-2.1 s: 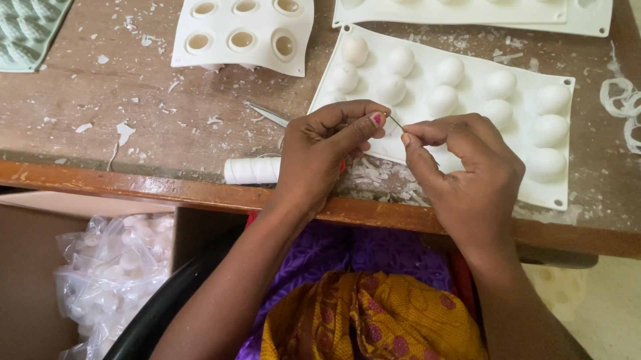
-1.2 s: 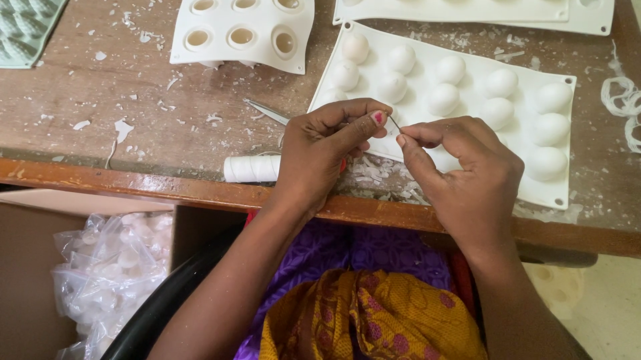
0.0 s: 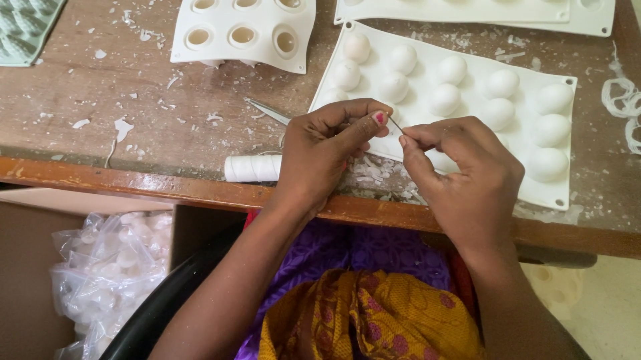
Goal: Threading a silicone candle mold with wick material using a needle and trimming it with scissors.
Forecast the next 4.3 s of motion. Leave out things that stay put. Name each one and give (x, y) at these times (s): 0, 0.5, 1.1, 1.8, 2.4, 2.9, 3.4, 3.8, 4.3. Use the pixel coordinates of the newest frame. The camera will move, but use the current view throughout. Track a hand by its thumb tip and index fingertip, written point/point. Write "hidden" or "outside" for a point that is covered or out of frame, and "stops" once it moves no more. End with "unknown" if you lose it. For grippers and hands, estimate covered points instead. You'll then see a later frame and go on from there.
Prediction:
long metal needle: (398, 127) (396, 127) (395, 128) (396, 129) (395, 128) (393, 129) (396, 131) (386, 134) (408, 118)
left hand: (378, 120)/(385, 112) (378, 121)/(385, 111) (380, 124)/(385, 112) (379, 120)/(385, 113) (378, 121)/(384, 112) (379, 121)/(383, 111) (381, 120)/(381, 119) (372, 112)/(377, 117) (366, 108)/(369, 109)
right hand: (407, 140)/(411, 130) (404, 141)/(409, 133) (400, 142)/(405, 134) (403, 142)/(408, 129) (404, 141)/(409, 128) (404, 140)/(409, 125) (406, 141)/(408, 127) (402, 145)/(403, 132) (424, 128)/(428, 118)

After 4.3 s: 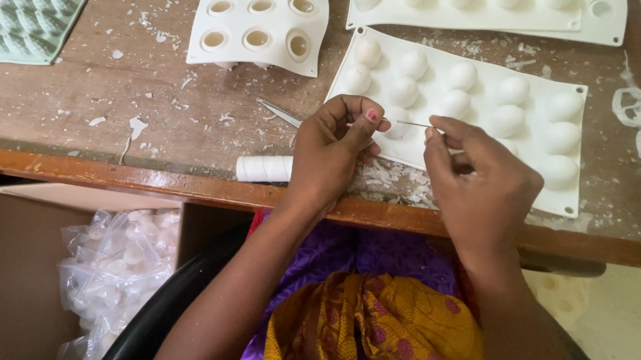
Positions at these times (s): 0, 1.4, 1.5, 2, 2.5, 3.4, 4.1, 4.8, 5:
long metal needle: (417, 125) (393, 119) (392, 120) (418, 139) (406, 151) (406, 148) (407, 146) stops
white silicone mold with round domes: (456, 113) (456, 113) (456, 113) (456, 113) (464, 126) (462, 128) (462, 128) (462, 128) (468, 127)
red-handled scissors: (289, 119) (289, 119) (289, 119) (289, 119) (289, 119) (289, 119) (74, 50) (35, 100) (35, 100)
left hand: (376, 114)/(379, 116) (376, 111)/(378, 117) (376, 111)/(378, 118) (367, 94)/(346, 83) (385, 117)/(344, 101) (346, 120)/(328, 103) (102, 32)/(94, 29) (360, 117)/(330, 90) (383, 121)/(349, 106)
right hand: (433, 134)/(437, 125) (414, 115)/(439, 81) (413, 117)/(440, 81) (402, 171)/(408, 125) (404, 180)/(412, 140) (408, 177)/(410, 138) (406, 176)/(409, 141) (409, 178)/(411, 140) (413, 179)/(412, 141)

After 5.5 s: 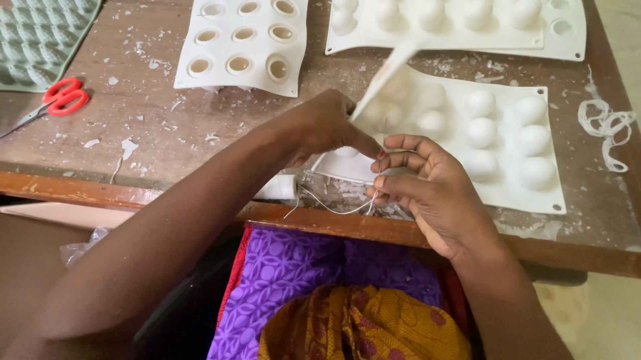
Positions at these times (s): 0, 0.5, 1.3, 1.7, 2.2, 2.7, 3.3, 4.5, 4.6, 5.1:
long metal needle: (385, 148) (384, 147) (372, 150) (372, 151) (376, 154) (375, 152) (373, 155) hidden hidden (388, 129)
white silicone mold with round domes: (439, 130) (430, 116) (419, 98) (419, 100) (433, 107) (425, 104) (432, 115) (447, 173) stops
left hand: (376, 156)/(365, 131) (369, 134)/(360, 98) (361, 125)/(362, 83) (362, 125)/(353, 95) (366, 139)/(354, 113) (356, 136)/(351, 109) (363, 146)/(359, 120) (372, 166)/(374, 148) (374, 166)/(372, 150) (382, 158)/(390, 134)
right hand: (382, 179)/(384, 146) (383, 183)/(385, 146) (380, 187)/(376, 152) (381, 182)/(375, 154) (384, 176)/(379, 153) (392, 176)/(378, 154) (387, 167)/(386, 149) (520, 54)/(518, 47) (463, 104)/(457, 102) (389, 130)/(393, 127)

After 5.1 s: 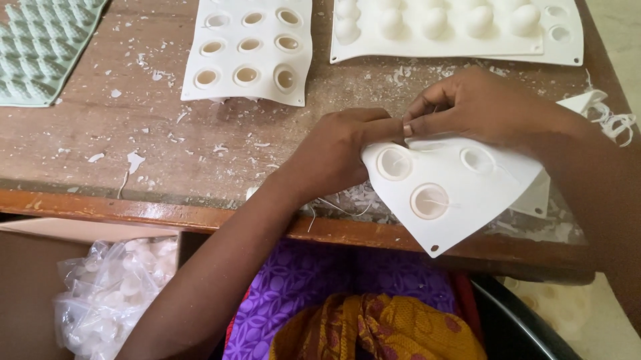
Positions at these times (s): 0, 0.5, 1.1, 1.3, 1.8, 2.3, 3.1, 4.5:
long metal needle: (405, 132) (445, 77) hidden hidden hidden hidden hidden hidden
white silicone mold with round domes: (471, 172) (461, 170) (436, 127) (432, 127) (440, 122) (442, 110) (435, 110) (426, 128)
left hand: (400, 161)/(409, 137) (390, 160)/(386, 143) (346, 75)/(319, 65) (353, 88)/(329, 69) (325, 68)/(330, 66) (338, 130)/(334, 99) (295, 113)/(306, 109) (230, 143)/(235, 150)
right hand: (407, 133)/(409, 131) (465, 50)/(463, 55) (578, 21)/(581, 14) (460, 89)/(454, 75) (383, 166)/(404, 113) (416, 107)/(389, 84) (413, 123)/(380, 104) (390, 152)/(383, 130)

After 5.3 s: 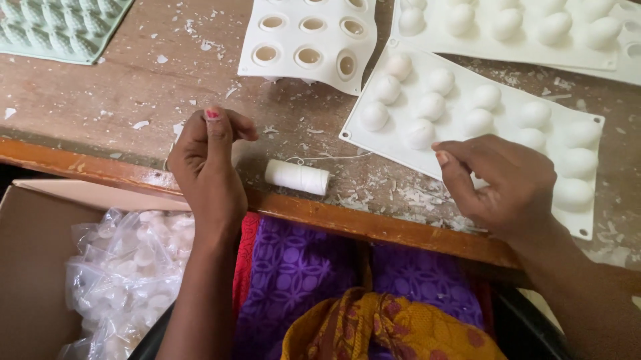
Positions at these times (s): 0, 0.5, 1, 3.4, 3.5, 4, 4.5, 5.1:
left hand: (213, 107)/(245, 128) (218, 109)/(249, 129) (217, 110)/(249, 133) (22, 94)/outside (100, 84)/(92, 86) (102, 82)/(88, 80) stops
right hand: (440, 151)/(440, 151) (443, 148)/(444, 149) (503, 158)/(497, 161) (449, 174)/(447, 164) (450, 175)/(447, 165) (452, 168)/(451, 158) (457, 174)/(448, 173) (457, 175)/(449, 173)

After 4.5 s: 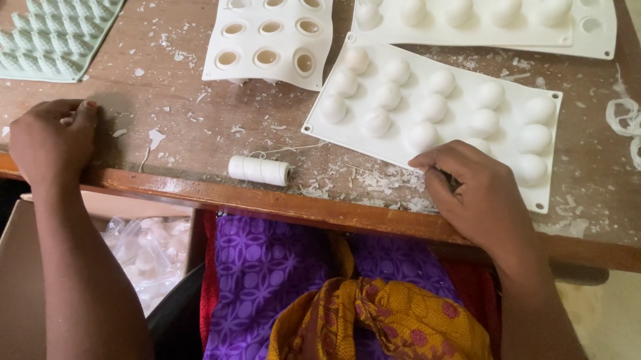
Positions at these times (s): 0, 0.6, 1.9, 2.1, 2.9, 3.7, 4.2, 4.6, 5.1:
red-handled scissors: hidden hidden (89, 122) (103, 112) (383, 166) (443, 154) (408, 132) (404, 130) (446, 133)
left hand: (90, 105)/(75, 106) (90, 104)/(78, 105) (91, 113)/(84, 122) (107, 103)/(105, 116) (376, 166)/(377, 162) (354, 126)/(349, 123) (356, 124)/(349, 123) (357, 124)/(350, 123) (348, 116)/(337, 116)
right hand: (425, 169)/(418, 169) (425, 170)/(419, 168) (427, 169)/(420, 165) (429, 167)/(421, 158) (397, 205)/(397, 166) (457, 190)/(467, 141) (423, 162)/(428, 121) (419, 161)/(423, 123) (457, 167)/(474, 124)

